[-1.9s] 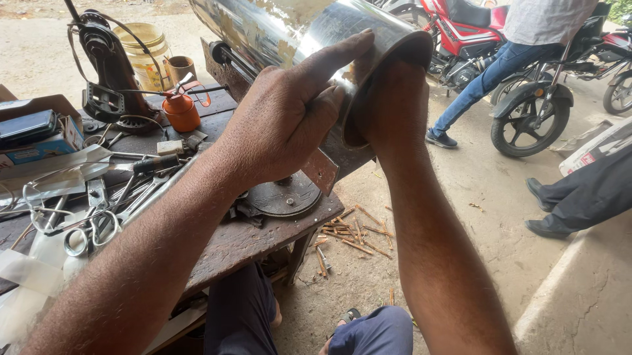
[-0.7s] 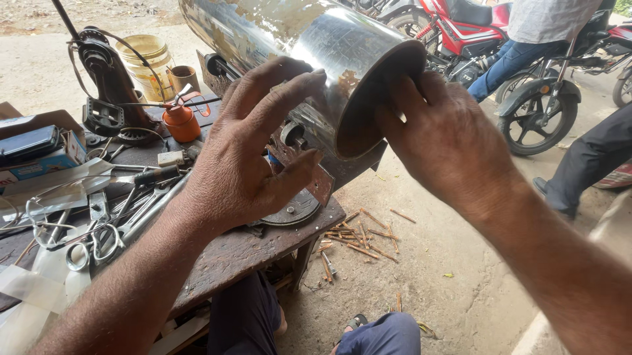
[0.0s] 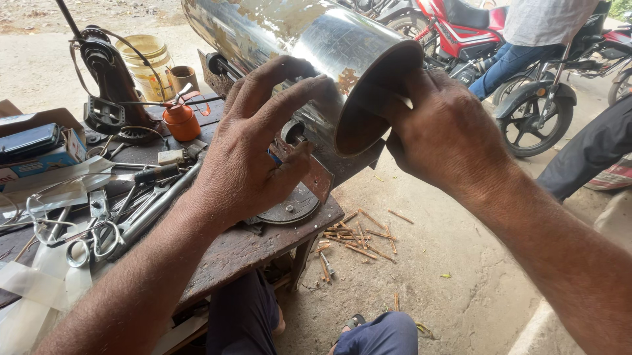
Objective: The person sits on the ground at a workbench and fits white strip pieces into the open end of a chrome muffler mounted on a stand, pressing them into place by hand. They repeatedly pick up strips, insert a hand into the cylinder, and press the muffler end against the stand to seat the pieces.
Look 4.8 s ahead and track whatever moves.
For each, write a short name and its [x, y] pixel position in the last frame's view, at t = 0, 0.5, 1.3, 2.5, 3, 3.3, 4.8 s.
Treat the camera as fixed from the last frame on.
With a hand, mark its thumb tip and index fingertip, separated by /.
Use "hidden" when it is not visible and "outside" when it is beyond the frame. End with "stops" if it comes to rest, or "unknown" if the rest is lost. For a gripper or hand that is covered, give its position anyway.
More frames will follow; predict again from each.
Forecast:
left hand: [300, 150]/[320, 84] [304, 148]/[319, 81] [314, 148]/[303, 70] [321, 145]/[303, 67] [324, 147]/[309, 64] [324, 146]/[311, 64] [316, 143]/[292, 67]
right hand: [388, 126]/[376, 101] [370, 128]/[368, 102] [355, 120]/[361, 103] [347, 117]/[349, 97] [356, 124]/[351, 97] [361, 124]/[359, 105] [329, 109]/[339, 104]

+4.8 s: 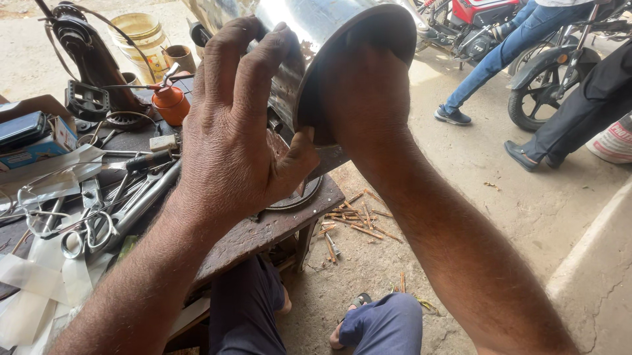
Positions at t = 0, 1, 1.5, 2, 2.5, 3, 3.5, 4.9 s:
chrome muffler cylinder: [296, 25] [301, 25] [290, 35] [244, 39] [246, 41] [251, 40] [243, 41] [242, 53]
rusty metal swivel stand: [326, 163] [326, 163] [264, 105] [232, 158] [233, 163] stops
left hand: [305, 126]/[272, 39] [324, 143]/[292, 42] [209, 89]/[177, 50] [200, 138]/[192, 125] [240, 84]/[238, 73] [235, 76]/[231, 78] [241, 75]/[238, 77] [85, 277]/[36, 259]
right hand: [325, 86]/[335, 80] [337, 136]/[379, 107] [406, 15]/outside outside outside/[258, 8] outside/[240, 0] outside/[256, 12] unknown

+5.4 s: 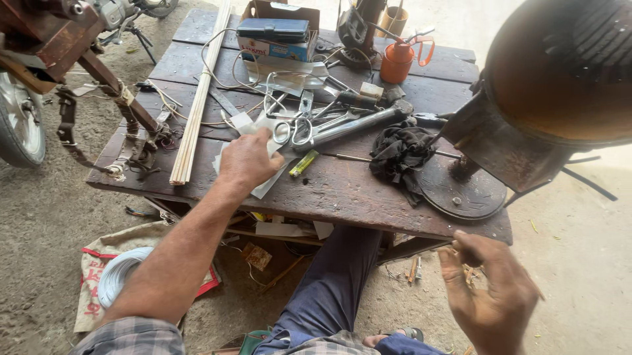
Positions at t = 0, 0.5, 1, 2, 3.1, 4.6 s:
translucent white strip: [259, 133] [334, 204] [406, 267] [411, 290] [430, 308] [419, 315]
left hand: [276, 156]/[268, 138] [322, 204]/[320, 209] [399, 283]/[393, 286] [412, 273]/[424, 257] [447, 288]/[452, 272] [437, 283]/[436, 287]
right hand: [446, 251]/[458, 239] [388, 256]/[388, 234] [429, 269]/[425, 250] [424, 279]/[429, 259] [461, 291]/[465, 277] [444, 296]/[445, 282]

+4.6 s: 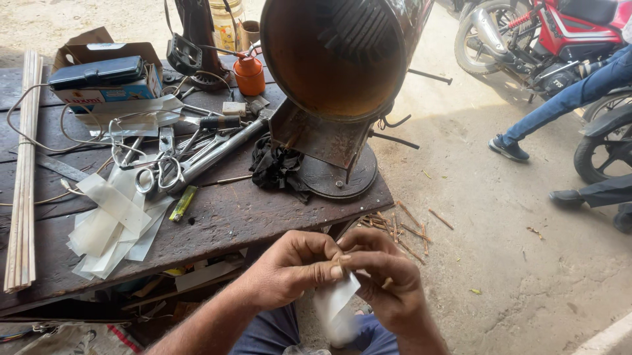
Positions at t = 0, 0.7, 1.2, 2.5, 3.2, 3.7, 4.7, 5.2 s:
translucent white strip: [337, 304] [347, 271] [363, 247] [339, 299] [339, 296] [347, 277] [329, 304] [346, 248]
left hand: [338, 268]/[343, 272] [345, 266]/[333, 267] [357, 314]/[354, 292] [351, 271]/[356, 254] [351, 274]/[350, 267] [339, 261]/[330, 260] [341, 271]/[337, 269] [338, 254]/[338, 248]
right hand: [353, 275]/[349, 263] [355, 264]/[354, 262] [369, 243]/[377, 224] [368, 270]/[368, 256] [361, 274]/[357, 268] [361, 265]/[358, 261] [352, 268]/[353, 261] [344, 254]/[343, 241]

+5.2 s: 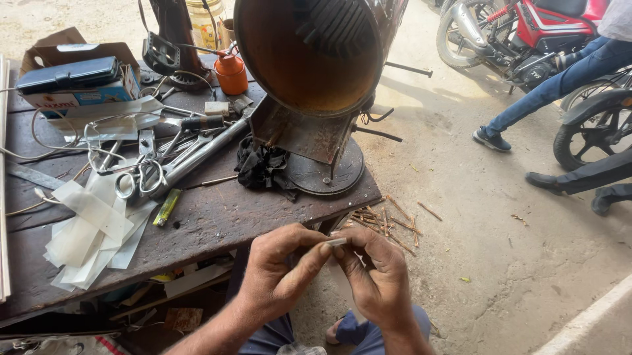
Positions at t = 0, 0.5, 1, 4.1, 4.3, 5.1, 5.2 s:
chrome muffler cylinder: [318, 44] [318, 44] [318, 44] [413, 34] [399, 34] stops
translucent white strip: [336, 245] [322, 250] [343, 241] hidden hidden hidden hidden
left hand: [328, 251]/[327, 245] [308, 249]/[311, 245] [315, 222]/[316, 209] [420, 82]/outside unknown
right hand: [334, 251]/[332, 237] [324, 254]/[326, 228] [332, 251]/[337, 222] [412, 73]/[426, 47] [401, 71]/[412, 50] [409, 89]/[416, 69] [427, 110]/[432, 90]

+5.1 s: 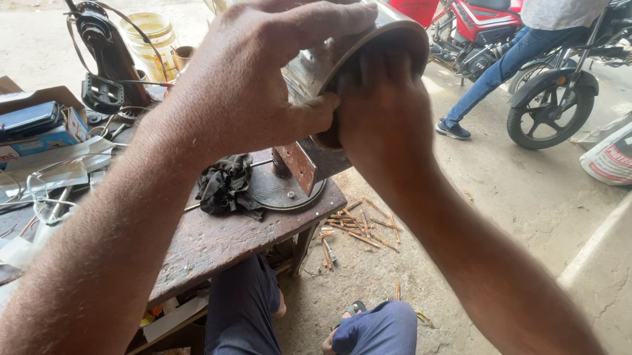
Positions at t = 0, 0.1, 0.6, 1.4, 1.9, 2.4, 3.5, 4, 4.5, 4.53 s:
chrome muffler cylinder: [321, 49] [320, 51] [319, 49] [317, 51] [320, 49] [325, 47] [321, 52] [315, 43] [303, 25] [300, 21]
rusty metal swivel stand: [301, 163] [301, 163] [301, 163] [301, 163] [301, 163] [301, 163] [301, 163] [301, 163] [278, 103] [280, 104]
left hand: [323, 100]/[364, 14] [324, 98]/[365, 13] [322, 98]/[364, 9] [319, 100]/[352, 19] [330, 104]/[347, 22] [327, 113]/[343, 21] [309, 114]/[333, 28] [313, 126]/[332, 23] [349, 115]/[348, 60] [330, 111]/[325, 65]
right hand: [348, 99]/[351, 80] [368, 116]/[369, 98] [350, 94]/[358, 86] [357, 96]/[364, 86] [364, 103]/[365, 88] [332, 133]/[354, 92] [320, 197]/[339, 81] [311, 186]/[344, 102] [436, 30]/[437, 45] [442, 25]/[441, 40]

